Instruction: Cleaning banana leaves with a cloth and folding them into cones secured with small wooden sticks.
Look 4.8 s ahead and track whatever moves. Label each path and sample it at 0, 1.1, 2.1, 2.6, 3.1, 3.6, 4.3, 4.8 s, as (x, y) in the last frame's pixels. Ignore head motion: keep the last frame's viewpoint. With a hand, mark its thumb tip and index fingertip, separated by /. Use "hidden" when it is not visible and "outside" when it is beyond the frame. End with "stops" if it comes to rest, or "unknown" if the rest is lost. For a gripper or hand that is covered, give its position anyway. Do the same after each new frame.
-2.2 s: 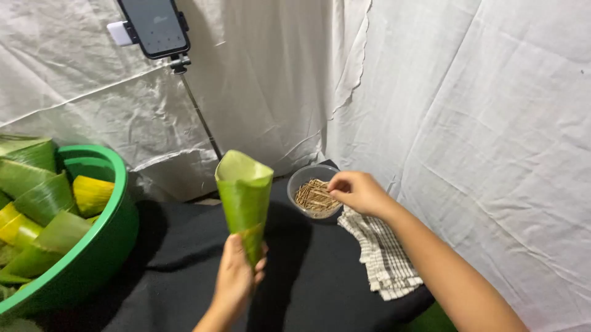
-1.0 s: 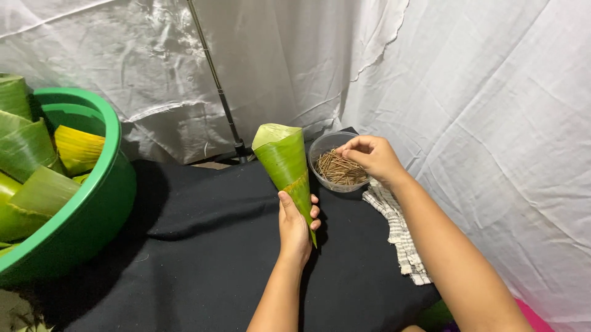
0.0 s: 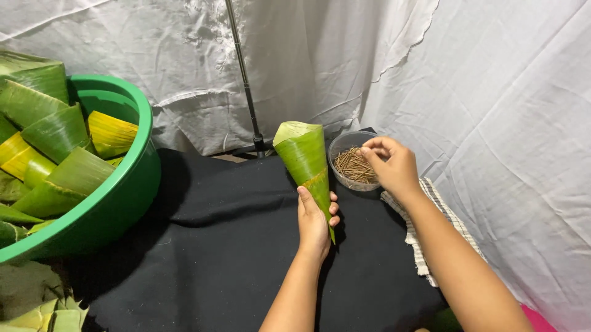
banana leaf cone: (307, 169) (308, 161) (322, 151) (332, 151) (351, 163) (303, 217) (307, 205) (303, 197)
small wooden stick: (362, 149) (328, 193) (326, 195) hidden hidden hidden hidden hidden
left hand: (294, 186)/(321, 183) (301, 186)/(321, 183) (314, 182)/(327, 176) (335, 191)/(322, 175) (282, 177)/(290, 176) (266, 184)/(279, 176) (273, 184)/(288, 176) (292, 182)/(290, 174)
right hand: (364, 151)/(363, 146) (330, 194)/(329, 193) (327, 197)/(326, 191) (358, 166)/(388, 123) (343, 194)/(352, 175) (334, 212)/(336, 179) (350, 203)/(330, 189) (352, 212)/(327, 188)

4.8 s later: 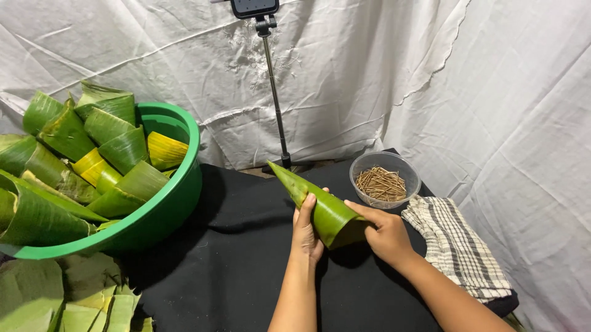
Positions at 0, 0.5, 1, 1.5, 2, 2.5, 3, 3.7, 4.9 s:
banana leaf cone: (323, 210) (323, 208) (331, 214) (309, 208) (328, 201) (321, 201) (331, 204) (194, 146) (149, 153)
left hand: (314, 196)/(313, 189) (309, 196)/(307, 187) (313, 204)/(317, 186) (295, 197)/(309, 190) (308, 198)/(318, 193) (289, 187)/(288, 183) (301, 200)/(285, 200) (164, 171)/(147, 147) outside
right hand: (369, 227)/(346, 203) (377, 213)/(356, 201) (381, 205)/(367, 206) (343, 251)/(336, 228) (363, 217)/(355, 208) (360, 217)/(359, 200) (373, 226)/(373, 199) (217, 155)/(223, 136) outside

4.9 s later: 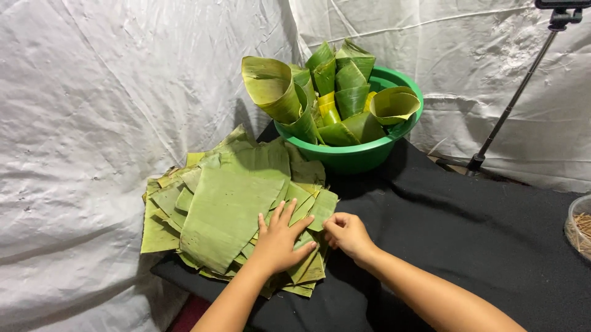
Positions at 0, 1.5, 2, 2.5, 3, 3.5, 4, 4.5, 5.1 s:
banana leaf piece with a split edge: (316, 208) outside outside outside (572, 249) (535, 244) (511, 248) stops
checkered cloth: hidden outside (455, 261) (558, 281) outside outside outside (449, 262) (583, 304)
left hand: (314, 244)/(312, 219) (399, 276)/(400, 234) (383, 266)/(396, 242) (402, 279)/(399, 243) (409, 263)/(419, 258) (398, 213)/(394, 198) (387, 282)/(390, 243) (394, 277)/(381, 255) (404, 266)/(384, 241)
right hand: (324, 224)/(324, 230) outside (406, 238)/(403, 219) (533, 263)/(516, 238) outside/(559, 274) (558, 269)/(549, 262) outside (403, 253)/(401, 224) (563, 275)/(553, 260)

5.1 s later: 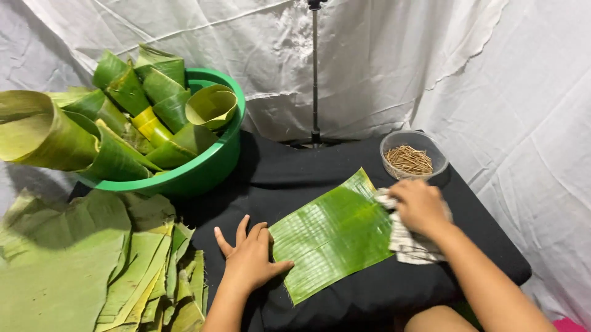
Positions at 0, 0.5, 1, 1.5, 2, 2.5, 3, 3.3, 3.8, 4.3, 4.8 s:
banana leaf piece with a split edge: (332, 236) (336, 236) (329, 219) (333, 209) (320, 192) (326, 183) (343, 225) (340, 237) (352, 242) (351, 233) (350, 228)
checkered cloth: (414, 229) (469, 230) stops
left hand: (291, 265)/(265, 249) (272, 233)/(274, 223) (316, 255)/(313, 264) (304, 240)/(309, 222) (311, 238)/(316, 226) (300, 232)/(304, 219) (300, 237)/(282, 214) (300, 260)/(301, 227) (294, 256)/(313, 236) (296, 245)/(288, 218) (319, 273)/(335, 224)
right hand: (400, 204)/(392, 195) (375, 200)/(380, 167) (355, 229)/(346, 246) (339, 247)/(339, 255) (324, 250)/(325, 258) (357, 224)/(369, 252) (370, 224)/(362, 202) (371, 212)/(384, 182) (390, 184)/(362, 220) (352, 232)/(349, 221) (356, 257)/(346, 251)

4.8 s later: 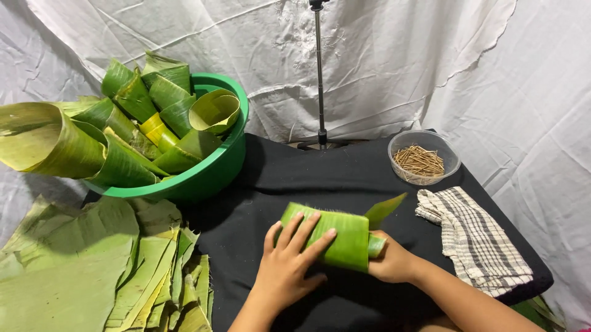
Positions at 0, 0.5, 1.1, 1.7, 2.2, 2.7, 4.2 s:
banana leaf piece with a split edge: (340, 237) (340, 251) (345, 268) (334, 258) (341, 276) (346, 273) (337, 230)
left hand: (319, 279)/(334, 230) (304, 252)/(318, 226) (305, 254)/(330, 242) (299, 255)/(310, 226) (324, 314)/(326, 254) (317, 268)/(335, 267) (308, 265)/(284, 222)
right hand: (357, 263)/(347, 257) (393, 186)/(370, 237) (377, 208)/(391, 250) (367, 240)/(360, 229) (366, 265)/(359, 262) (371, 237)/(361, 233) (368, 231)/(365, 217)

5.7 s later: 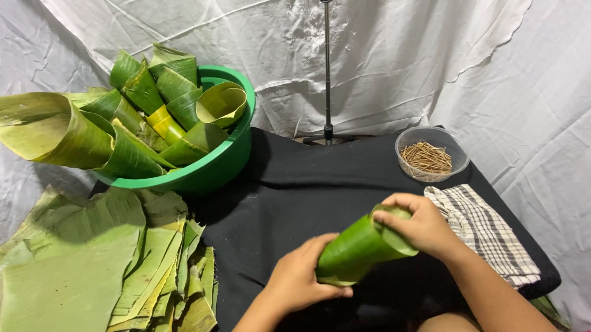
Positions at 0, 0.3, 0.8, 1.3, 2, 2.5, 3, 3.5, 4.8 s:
banana leaf piece with a split edge: (358, 249) (333, 227) (315, 213) (341, 252) (342, 244) (340, 238) (356, 257) (346, 247) (353, 239)
left hand: (345, 296)/(339, 239) (318, 270)/(306, 209) (293, 228)/(304, 213) (291, 228)/(301, 227) (307, 257)/(315, 234) (333, 267)/(274, 210) (352, 295)/(357, 257) (320, 248)/(345, 239) (337, 258)/(327, 236)
right hand: (379, 218)/(378, 217) (400, 198)/(379, 202) (359, 237)/(352, 228) (388, 203)/(386, 196) (363, 222)/(368, 213) (361, 261)/(353, 249) (389, 249)/(359, 249) (358, 266)/(351, 241) (359, 253)/(358, 238)

